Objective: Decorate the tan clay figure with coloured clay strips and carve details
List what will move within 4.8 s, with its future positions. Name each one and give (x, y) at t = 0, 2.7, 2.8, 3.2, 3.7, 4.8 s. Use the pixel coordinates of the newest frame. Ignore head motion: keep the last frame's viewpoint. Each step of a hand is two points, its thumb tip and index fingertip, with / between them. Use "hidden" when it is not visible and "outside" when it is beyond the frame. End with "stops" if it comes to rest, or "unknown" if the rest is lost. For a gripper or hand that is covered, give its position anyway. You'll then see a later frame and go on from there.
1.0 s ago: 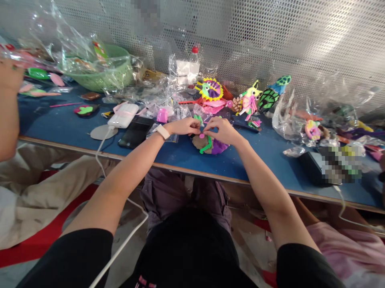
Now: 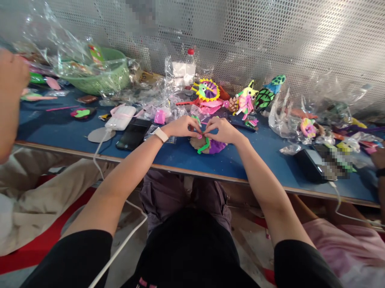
tan clay figure with green strip and purple patch: (207, 144) (207, 127) (206, 127) (206, 127) (206, 127) (210, 143)
left hand: (201, 138)/(200, 137) (208, 121)/(191, 125) (208, 119)/(194, 126) (201, 109)/(205, 125) (195, 104)/(204, 123) (187, 127)/(187, 128)

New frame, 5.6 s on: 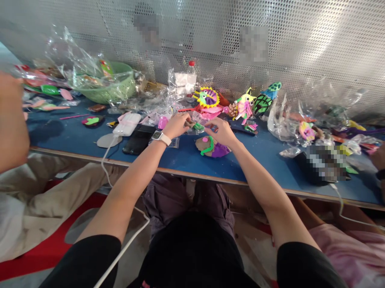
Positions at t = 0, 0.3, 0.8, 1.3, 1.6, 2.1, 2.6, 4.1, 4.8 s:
pink clay in clear plastic bag: (162, 123) (168, 116) (168, 114) (198, 120) (200, 121) (200, 126) (199, 127) (169, 128) (169, 128)
small pink clay ball: hidden hidden hidden hidden hidden hidden hidden (215, 122) (205, 125)
left hand: (187, 127)/(191, 123) (174, 120)/(168, 110) (166, 113)/(165, 107) (199, 124)/(201, 116) (204, 127)/(205, 117) (206, 132)/(207, 116) (199, 131)/(206, 110) (195, 121)/(196, 112) (204, 127)/(204, 125)
right hand: (204, 130)/(202, 128) (203, 130)/(202, 129) (204, 130)/(202, 129) (203, 125)/(202, 121) (207, 119)/(204, 120) (203, 129)/(203, 125) (197, 132)/(199, 128) (208, 120)/(206, 116) (204, 124)/(202, 128)

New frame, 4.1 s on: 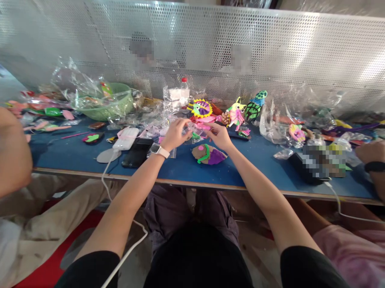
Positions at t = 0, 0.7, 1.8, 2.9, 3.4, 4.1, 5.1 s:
small pink clay ball: (210, 130) (200, 134) (199, 134) (197, 131) (198, 132) stops
left hand: (191, 131)/(191, 123) (200, 136)/(200, 135) (203, 134)/(200, 138) (200, 132)/(198, 133) (200, 132)/(198, 129) (200, 135)/(200, 129) (204, 138)/(203, 133)
right hand: (202, 129)/(201, 126) (198, 133)/(198, 137) (200, 135)/(196, 133) (197, 130)/(196, 132) (198, 130)/(198, 131) (197, 130)/(194, 132) (199, 133)/(198, 137)

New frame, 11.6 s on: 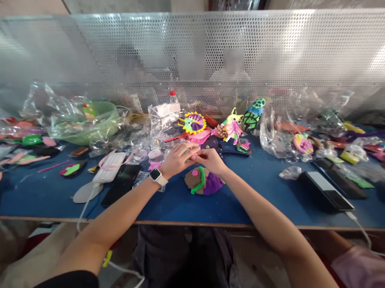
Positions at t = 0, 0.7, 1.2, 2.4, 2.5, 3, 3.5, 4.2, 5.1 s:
tan clay figure with green strip and purple patch: (204, 181) (204, 181) (204, 181) (204, 181) (204, 181) (204, 181) (204, 181) (205, 181) (185, 141)
small pink clay ball: (196, 154) (196, 157) (193, 156) (197, 153) (198, 152) (198, 155) (197, 158) (204, 158) (208, 148)
left hand: (196, 158)/(200, 150) (199, 161)/(198, 155) (195, 159)/(196, 153) (198, 155)/(199, 151) (199, 156)/(199, 150) (198, 160)/(200, 153) (198, 162)/(199, 157) (197, 171)/(189, 171) (181, 146)/(186, 137)
right hand: (188, 159)/(189, 160) (192, 158)/(194, 160) (186, 159)/(190, 162) (196, 154)/(196, 153) (196, 153)/(197, 152) (194, 155)/(196, 151) (192, 158)/(195, 153) (198, 161)/(200, 155) (208, 146)/(210, 143)

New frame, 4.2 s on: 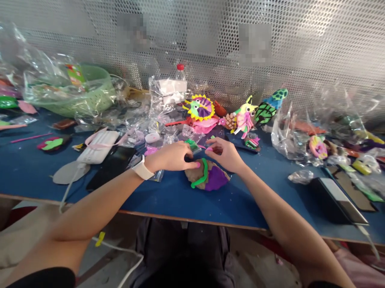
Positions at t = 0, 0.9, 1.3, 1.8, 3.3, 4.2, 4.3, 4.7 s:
tan clay figure with green strip and purple patch: (207, 174) (191, 126) (201, 137) (198, 137) (200, 159) (203, 157) (203, 157) (204, 153)
small pink clay ball: (209, 150) (218, 139) (222, 138) (212, 142) (206, 155) (207, 154) (206, 153) (207, 151)
left hand: (200, 163)/(190, 161) (186, 132)/(192, 122) (194, 147)/(208, 145) (199, 136)/(199, 129) (208, 167)/(205, 159) (208, 165)/(206, 156) (209, 165)/(205, 154) (208, 159)/(209, 149)
right hand: (203, 151)/(204, 145) (218, 136)/(219, 133) (223, 135)/(221, 129) (215, 140)/(214, 133) (200, 152)/(204, 155) (206, 164)/(203, 157) (211, 165)/(204, 153) (208, 158)/(207, 147)

